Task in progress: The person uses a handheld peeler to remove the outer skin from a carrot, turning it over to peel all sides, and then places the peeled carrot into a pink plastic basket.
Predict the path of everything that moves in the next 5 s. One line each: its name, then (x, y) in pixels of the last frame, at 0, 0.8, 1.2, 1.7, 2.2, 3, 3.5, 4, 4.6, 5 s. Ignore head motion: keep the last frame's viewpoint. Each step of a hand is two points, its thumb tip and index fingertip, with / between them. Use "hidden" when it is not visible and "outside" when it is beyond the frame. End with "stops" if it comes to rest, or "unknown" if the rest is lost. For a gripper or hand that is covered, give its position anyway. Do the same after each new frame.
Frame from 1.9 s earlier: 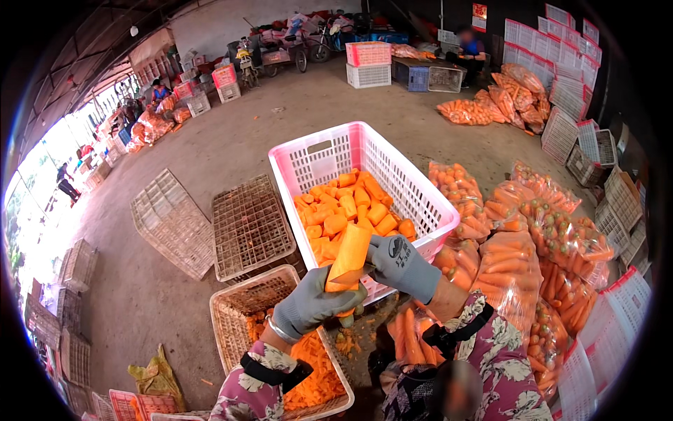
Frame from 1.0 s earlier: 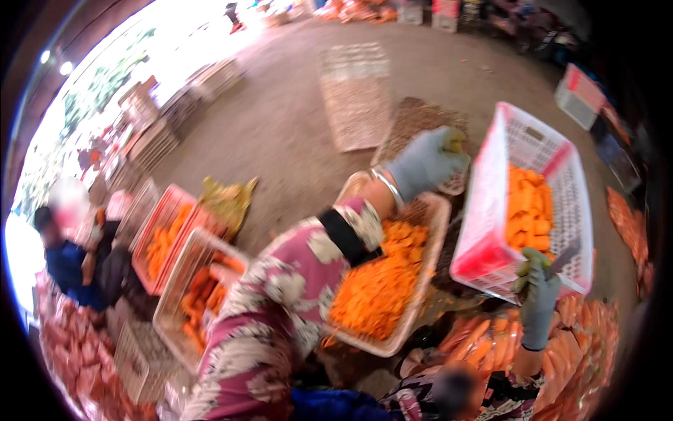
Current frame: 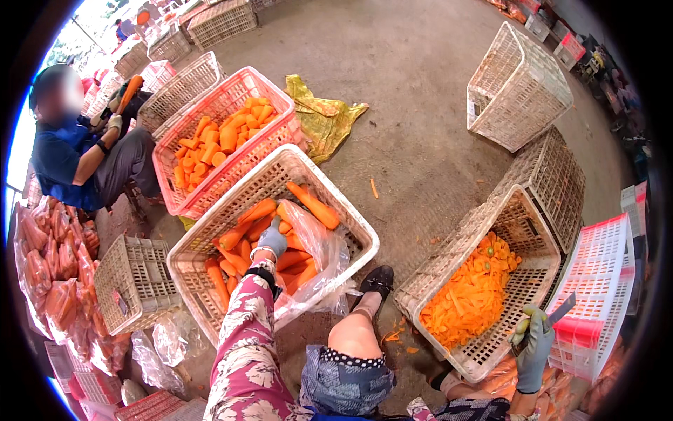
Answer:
peeler knife with metal blade: (551, 319) (542, 311) (549, 317) (556, 344) (560, 340) (508, 328) (495, 333) (507, 331) (509, 324) (509, 334)
large split carrot: hidden (282, 209) (274, 226) (351, 238) (496, 340) (498, 304) (528, 309) (517, 304) (509, 303) (502, 297)
left hand: (283, 235)/(278, 217) (293, 208)/(268, 200) (286, 224)/(259, 216) (273, 238)/(268, 152) (523, 284)/(522, 292) (499, 257)/(501, 256) (541, 302)/(531, 260) (514, 344)/(523, 300) (508, 338)/(520, 297) (517, 276)/(508, 273)
right hand: (539, 313)/(528, 310) (530, 305)/(521, 303) (537, 309)/(528, 305) (565, 334)/(541, 326) (572, 333)/(540, 334) (506, 329)/(486, 322) (474, 350)/(472, 321) (485, 337)/(492, 310) (490, 330)/(494, 312) (502, 337)/(489, 323)

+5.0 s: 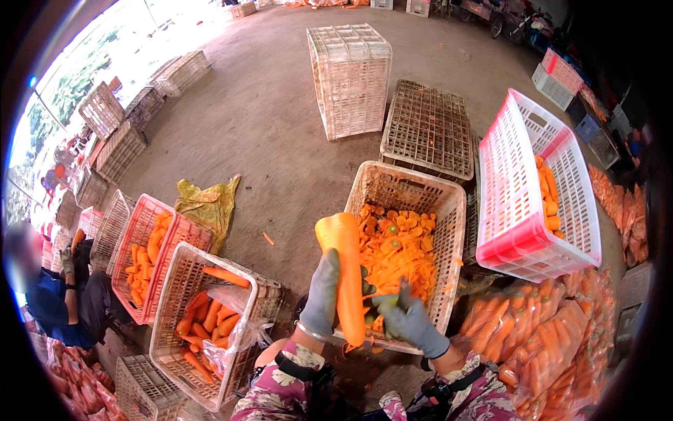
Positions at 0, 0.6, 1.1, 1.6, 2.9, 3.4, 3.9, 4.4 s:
peeler knife with metal blade: (397, 300) (437, 274) (402, 315) (419, 266) (423, 258) (457, 246) (451, 250) (447, 252)
large split carrot: (346, 276) (386, 308) (370, 299) (373, 318) (362, 312) (367, 318) (367, 306) (372, 268)
left hand: (335, 253)/(352, 251) (371, 277)/(400, 292) (356, 271)/(379, 283) (376, 288)/(391, 301) (352, 284)/(375, 297) (363, 301)/(366, 285) (358, 282)/(368, 276) (380, 292)/(365, 257)
right hand: (382, 308)/(372, 300) (416, 273)/(409, 276) (380, 341)/(375, 332) (407, 276)/(405, 277) (405, 265)/(401, 268) (444, 245)/(440, 250) (438, 246)/(435, 246) (433, 249)/(430, 248)

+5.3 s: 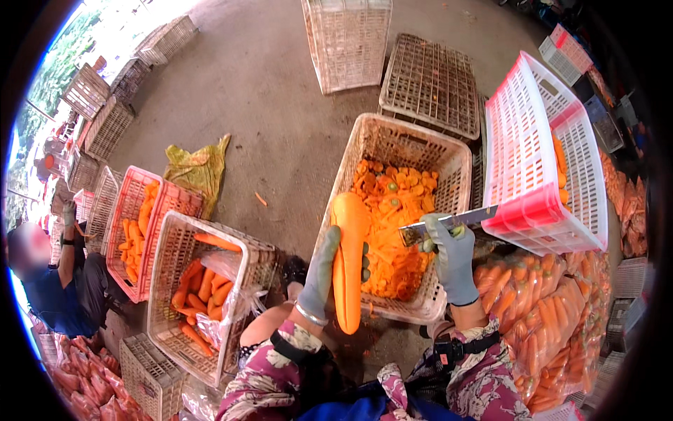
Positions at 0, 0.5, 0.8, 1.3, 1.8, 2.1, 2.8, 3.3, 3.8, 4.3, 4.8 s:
peeler knife with metal blade: (449, 223) (395, 278) (434, 223) (473, 196) (488, 201) (401, 262) (450, 213) (446, 208) (440, 220) (485, 202) (397, 261)
large split carrot: (348, 261) (356, 264) (372, 284) (368, 281) (374, 297) (362, 278) (366, 282) (373, 291) (365, 280) (371, 293) (364, 276)
left hand: (332, 229)/(359, 235) (341, 234)/(364, 242) (370, 248)/(390, 259) (355, 245)/(389, 262) (363, 262)/(395, 276) (341, 245)/(369, 245) (355, 247)/(378, 260) (371, 262)/(379, 260) (356, 247)/(378, 263) (364, 258)/(386, 271) (354, 252)/(365, 243)
right hand: (432, 220)/(429, 220) (372, 301)/(366, 300) (414, 236)/(406, 232) (454, 192)/(449, 196) (474, 195)/(468, 197) (378, 280)/(372, 278) (431, 220)/(426, 220) (423, 218)/(421, 224) (420, 227)/(415, 229) (468, 198)/(466, 202) (375, 278)/(372, 282)

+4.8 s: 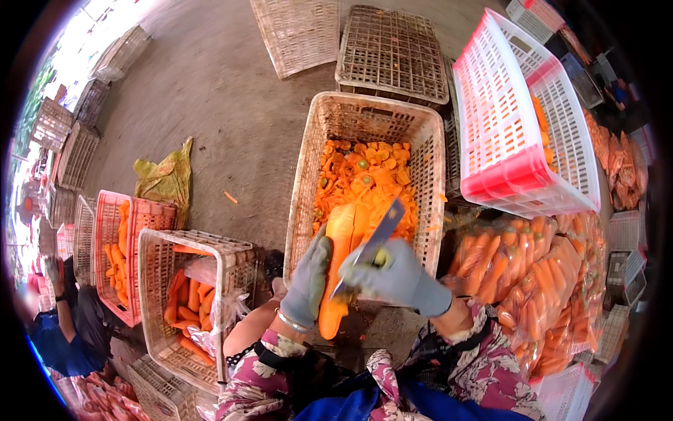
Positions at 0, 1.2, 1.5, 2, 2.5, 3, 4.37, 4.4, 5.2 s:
peeler knife with metal blade: (369, 249) (453, 175) (402, 214) (410, 191) (450, 178) (437, 178) (429, 191) (421, 197) (409, 198)
large split carrot: (340, 267) (349, 277) (344, 264) (357, 276) (358, 274) (362, 288) (347, 270) (346, 271) (359, 283)
left hand: (323, 245)/(336, 232) (339, 253)/(356, 253) (325, 241)/(357, 246) (352, 257)/(360, 243) (350, 258)/(358, 245) (368, 288)/(366, 259) (354, 272)/(347, 239) (353, 272)/(345, 239) (361, 274)/(366, 259)
right hand: (346, 273)/(346, 275) (443, 171)/(441, 175) (379, 228)/(375, 228) (392, 205)/(389, 210) (433, 178)/(430, 187) (418, 182)/(421, 192) (414, 195)/(405, 201) (402, 204)/(393, 210) (394, 203)/(393, 212)

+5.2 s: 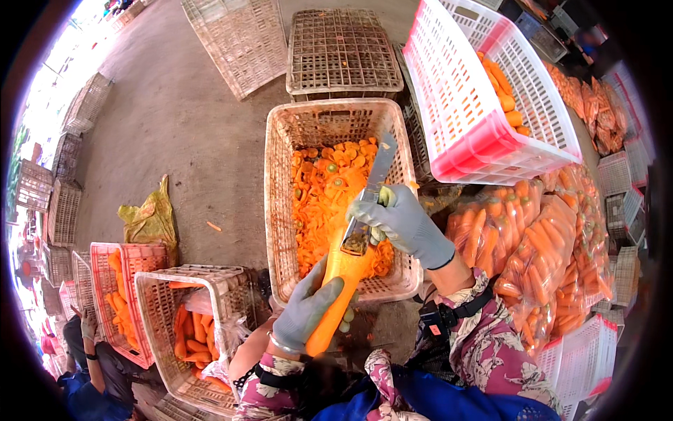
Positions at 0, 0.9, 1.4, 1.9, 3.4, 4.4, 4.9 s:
peeler knife with metal blade: (370, 195) (384, 188) (404, 178) (395, 177) (352, 233) (392, 180) (375, 202)
large split carrot: (340, 288) (335, 281) (328, 279) (329, 273) (331, 271) (332, 275) (334, 279)
left hand: (338, 279)/(344, 263) (339, 279)/(333, 252) (333, 280)/(323, 246) (300, 260)/(336, 256) (313, 259)/(334, 241) (321, 276)/(336, 256) (354, 296)/(341, 257)
right hand: (356, 204)/(358, 212) (365, 198)/(364, 209) (384, 183)/(385, 197) (378, 179)/(373, 187) (334, 250)/(336, 254) (377, 186)/(374, 191) (360, 216)/(360, 219)

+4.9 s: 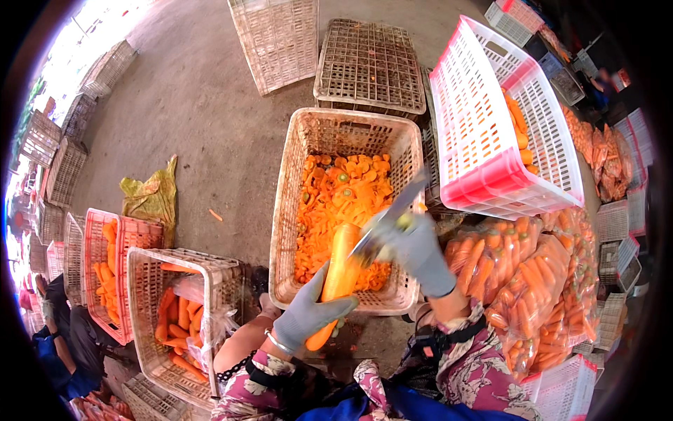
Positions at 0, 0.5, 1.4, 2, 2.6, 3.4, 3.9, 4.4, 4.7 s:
peeler knife with metal blade: (390, 216) (424, 188) (379, 218) (369, 226) (393, 212) (377, 222) (438, 185) (381, 217) (414, 200)
large split carrot: (338, 284) (342, 289) (341, 282) (342, 282) (346, 280) (344, 282) (348, 279) stops
left hand: (355, 304)/(346, 265) (357, 308)/(346, 269) (354, 306)/(336, 275) (350, 304)/(328, 269) (345, 303)/(326, 266) (349, 308)/(333, 274) (343, 306)/(326, 269) stops
right hand: (374, 227)/(372, 231) (412, 186)/(408, 197) (366, 225)/(367, 239) (356, 234)/(365, 246) (376, 218)/(387, 235) (362, 230)/(364, 240) (426, 182)/(425, 188) (370, 223)/(374, 234) (409, 197)/(408, 209)

